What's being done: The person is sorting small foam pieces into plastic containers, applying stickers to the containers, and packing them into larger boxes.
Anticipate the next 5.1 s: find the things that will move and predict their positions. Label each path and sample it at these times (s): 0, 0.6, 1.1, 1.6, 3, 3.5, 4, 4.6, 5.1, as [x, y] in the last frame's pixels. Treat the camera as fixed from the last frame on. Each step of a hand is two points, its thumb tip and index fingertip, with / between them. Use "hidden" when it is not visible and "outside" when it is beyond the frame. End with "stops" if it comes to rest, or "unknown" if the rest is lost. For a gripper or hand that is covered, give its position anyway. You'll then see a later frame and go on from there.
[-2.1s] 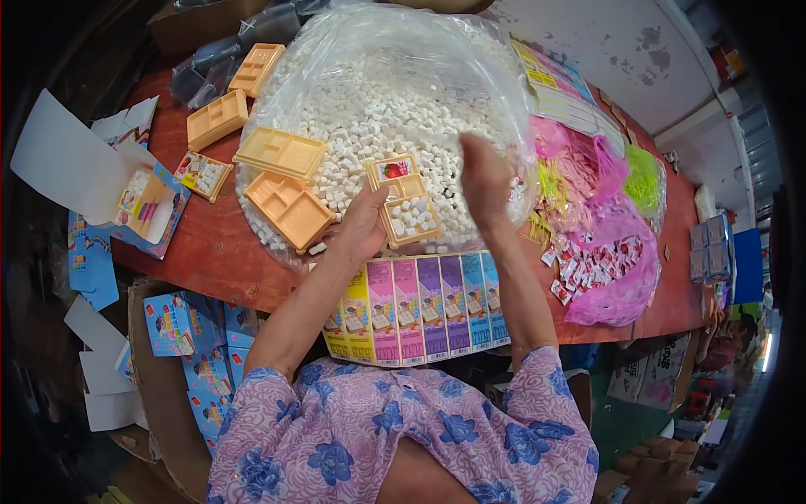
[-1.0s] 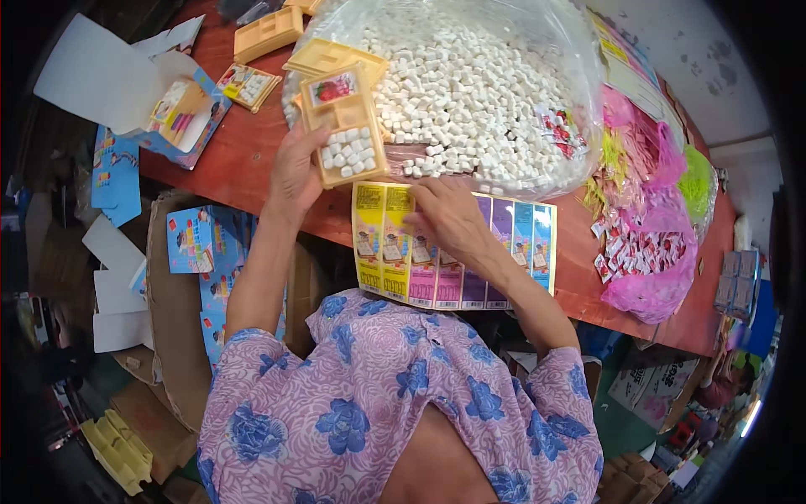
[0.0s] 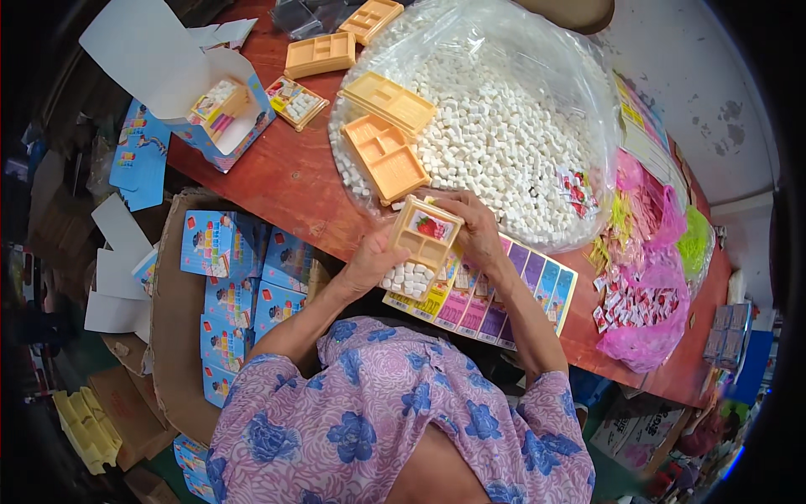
tray with white foam pieces and red sachet: [419, 248] [414, 243] [379, 215] [378, 225] [405, 205] [406, 196] [424, 122] [449, 144] [449, 144]
sheet of colourful stickers: [479, 285] [478, 286] [480, 285] [480, 288] [646, 229] [599, 246] [577, 250] [588, 256] [588, 256]
yellow sticker label: [442, 277] [442, 277] [442, 277] [442, 277] [676, 163] [609, 192] [583, 197] [592, 203] [592, 203]
bunch of loose white foam pieces: hidden hidden hidden hidden [480, 273] [480, 273] [480, 273] [458, 256] [450, 218]
left hand: [415, 254]/[425, 229] [407, 248]/[418, 224] [369, 219]/[375, 191] [365, 229]/[372, 203] [395, 201]/[400, 178] [392, 188]/[399, 166] [415, 113]/[417, 104] [435, 192]/[433, 175] [444, 226]/[439, 204]
right hand: [441, 220]/[435, 199] [438, 220]/[427, 202] [451, 222]/[452, 218] [457, 244]/[460, 229] [692, 237]/[689, 223] [637, 229]/[632, 227] [617, 225]/[624, 217] [432, 294]/[460, 245] [437, 247]/[444, 224]

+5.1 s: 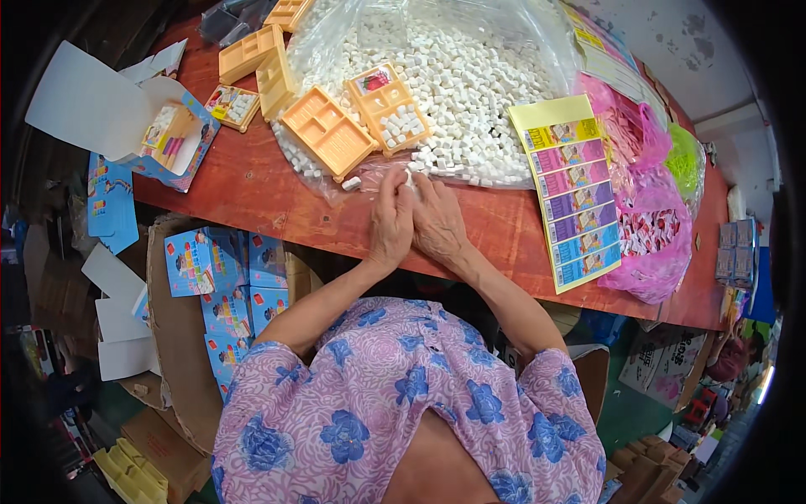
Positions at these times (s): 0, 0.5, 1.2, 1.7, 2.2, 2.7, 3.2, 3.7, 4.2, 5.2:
sheet of colourful stickers: [570, 192] [570, 192] [570, 192] [570, 192] [581, 187] [542, 185] [555, 249] [468, 268] [482, 272] [461, 268]
yellow sticker label: [563, 134] [563, 134] [563, 134] [563, 134] [565, 134] [540, 133] [501, 202] [409, 262] [434, 257] [408, 267]
left hand: [409, 190]/[400, 169] [398, 159]/[399, 150] [368, 212]/[373, 195] [369, 219]/[368, 208] [391, 160]/[394, 149] [434, 94]/[433, 79] [490, 154]/[491, 106] [378, 169]/[405, 177] [419, 169]/[441, 189] [395, 187]/[415, 200]
right hand: [409, 214]/[410, 189] [426, 186]/[427, 177] [428, 220]/[431, 201] [409, 235]/[401, 224] [529, 170]/[538, 157] [579, 162]/[591, 159] [559, 174]/[560, 167] [401, 206]/[400, 190] [443, 211]/[447, 185] [421, 232]/[425, 199]

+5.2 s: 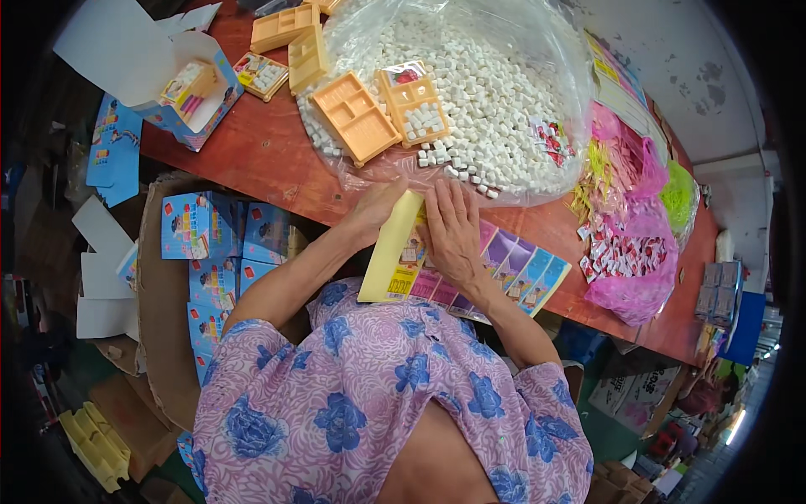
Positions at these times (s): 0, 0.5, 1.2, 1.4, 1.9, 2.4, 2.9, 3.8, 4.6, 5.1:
tray with white foam pieces and red sachet: [413, 105] [413, 105] [413, 102] [440, 104] [454, 113] [440, 162] [459, 175] [464, 194] [487, 201] [484, 196]
yellow sticker label: [409, 256] [407, 251] [401, 247] [401, 245] [403, 249] [403, 284] [496, 175] [447, 196] [474, 182] [478, 195]
left hand: [408, 178]/[424, 194] [410, 174]/[401, 169] [409, 94]/[391, 99] [433, 103]/[427, 101] [443, 106]/[445, 97] [439, 161]/[440, 142] [460, 175]/[472, 158] [450, 174]/[467, 171] [474, 193]/[459, 170] [478, 201]/[471, 200]
right hand: [426, 224]/[435, 193] [429, 219]/[433, 213] [420, 220]/[425, 211] [421, 219]/[424, 210] [422, 222]/[425, 215] [431, 316]/[423, 304] [535, 170]/[538, 169] [496, 200]/[515, 182] [498, 205]/[482, 199] [496, 206]/[488, 190]

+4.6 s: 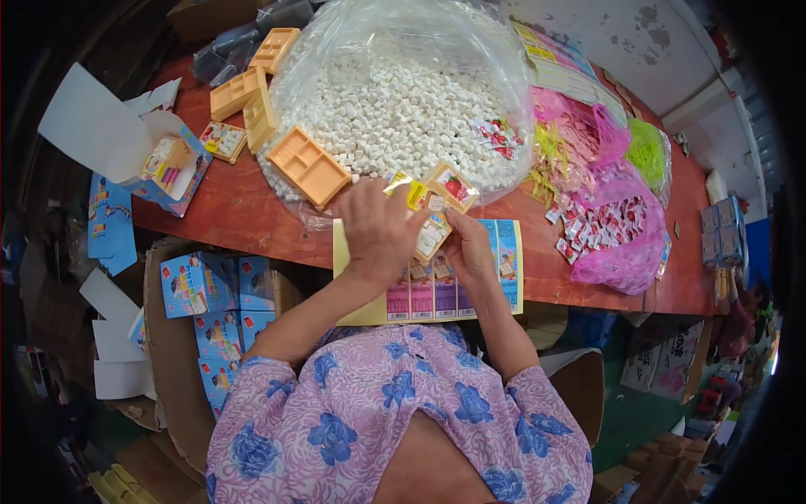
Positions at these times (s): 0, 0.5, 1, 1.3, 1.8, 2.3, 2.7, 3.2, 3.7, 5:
tray with white foam pieces and red sachet: [437, 212] [435, 207] [380, 189] [223, 139] [237, 149] [215, 133] [232, 146] stops
yellow sticker label: [422, 198] [430, 209] [378, 196] [223, 137] [237, 149] [209, 138] [226, 145] stops
pale yellow compartment tray: [259, 120] [259, 120] [259, 120] [259, 120] [257, 124] [310, 93] [359, 136] [358, 121] [352, 103] [375, 128]
left hand: [419, 207]/[400, 189] [429, 214]/[427, 215] [367, 201]/[367, 194] [223, 135]/[223, 130] [226, 142]/[221, 136] [247, 113]/[239, 116] [358, 134]/[363, 131] [351, 111]/[353, 113] [356, 106]/[371, 103] [352, 115]/[378, 116]
right hand: [452, 214]/[439, 211] [446, 214]/[437, 202] [390, 198]/[387, 185] [335, 153]/[333, 150] [264, 135]/[281, 118] [341, 92]/[338, 90] [403, 136]/[422, 106] [393, 116]/[399, 110] [375, 119]/[381, 110] [515, 157]/[513, 149]

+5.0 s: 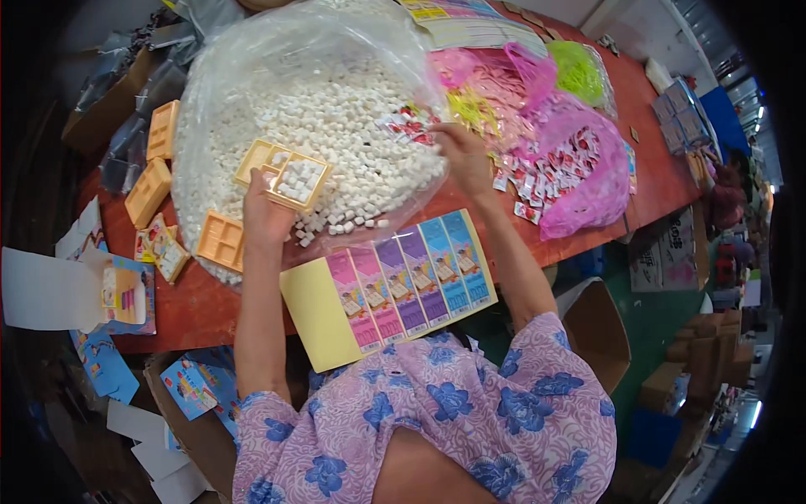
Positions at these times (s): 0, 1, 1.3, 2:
pale yellow compartment tray: [285, 174] [326, 199] [331, 199] [339, 205]
left hand: [258, 170]/[285, 157] [302, 187]/[333, 179] [305, 185]/[334, 177] [329, 194]/[336, 184]
right hand: [438, 140]/[433, 133] [497, 182]/[499, 178] [476, 173]/[481, 173] [483, 164]/[484, 162]

